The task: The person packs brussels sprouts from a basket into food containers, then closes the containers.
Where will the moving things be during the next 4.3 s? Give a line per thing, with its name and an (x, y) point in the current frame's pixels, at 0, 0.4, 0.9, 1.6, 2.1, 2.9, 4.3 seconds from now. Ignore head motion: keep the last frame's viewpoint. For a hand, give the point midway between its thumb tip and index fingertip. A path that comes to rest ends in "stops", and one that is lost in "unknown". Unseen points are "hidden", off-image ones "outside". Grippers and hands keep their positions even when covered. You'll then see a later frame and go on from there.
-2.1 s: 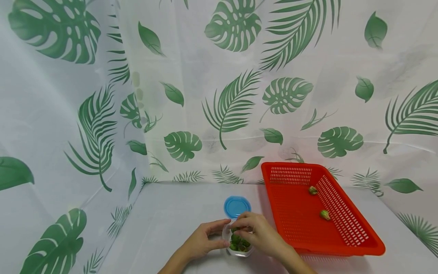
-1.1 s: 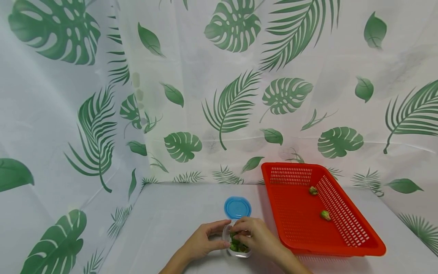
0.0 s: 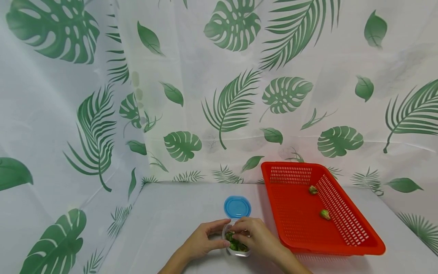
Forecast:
right hand: (238, 233) (240, 227) (241, 221) (247, 208) (252, 202) (267, 182) (292, 169)

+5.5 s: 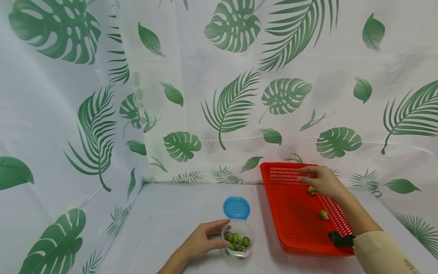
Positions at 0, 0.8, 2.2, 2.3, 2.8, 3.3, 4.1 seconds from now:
right hand: (304, 175) (312, 189) (318, 197) (319, 199) (321, 206) (323, 211) (324, 213)

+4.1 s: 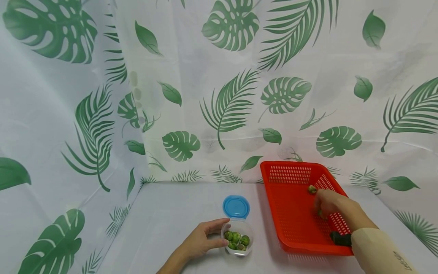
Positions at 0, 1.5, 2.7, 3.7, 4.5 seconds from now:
pale green brussels sprout: (322, 215) (320, 213) (305, 191) (291, 180) (281, 180)
right hand: (323, 213) (322, 213) (307, 191) (294, 179) (284, 181)

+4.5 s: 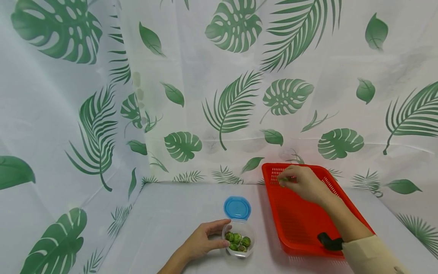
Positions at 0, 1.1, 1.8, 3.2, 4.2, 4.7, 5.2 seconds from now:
pale green brussels sprout: (283, 182) (270, 184) (264, 195) (252, 212) (248, 218) (246, 222) (243, 228)
right hand: (285, 182) (274, 187) (267, 194) (256, 212) (253, 217) (250, 221) (247, 228)

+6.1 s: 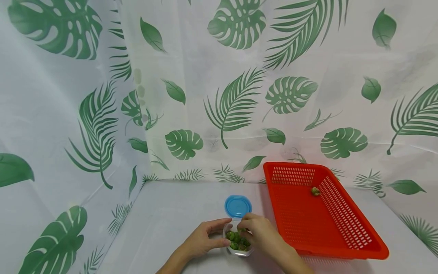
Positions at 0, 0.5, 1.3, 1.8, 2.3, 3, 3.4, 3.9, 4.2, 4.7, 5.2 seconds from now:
right hand: (246, 231) (245, 231) (247, 230) (247, 230) (247, 227) (252, 220) (258, 212) (264, 203) (265, 198) (272, 184) (280, 173)

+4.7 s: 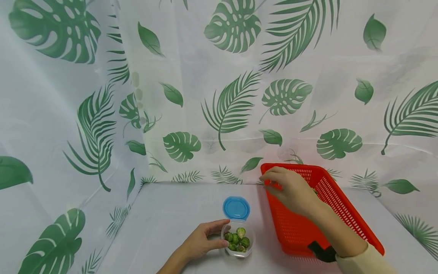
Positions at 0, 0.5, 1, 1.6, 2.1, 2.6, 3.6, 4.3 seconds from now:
right hand: (269, 185) (277, 173) (284, 170) (291, 169) (296, 170) (299, 174) (310, 185) (311, 190)

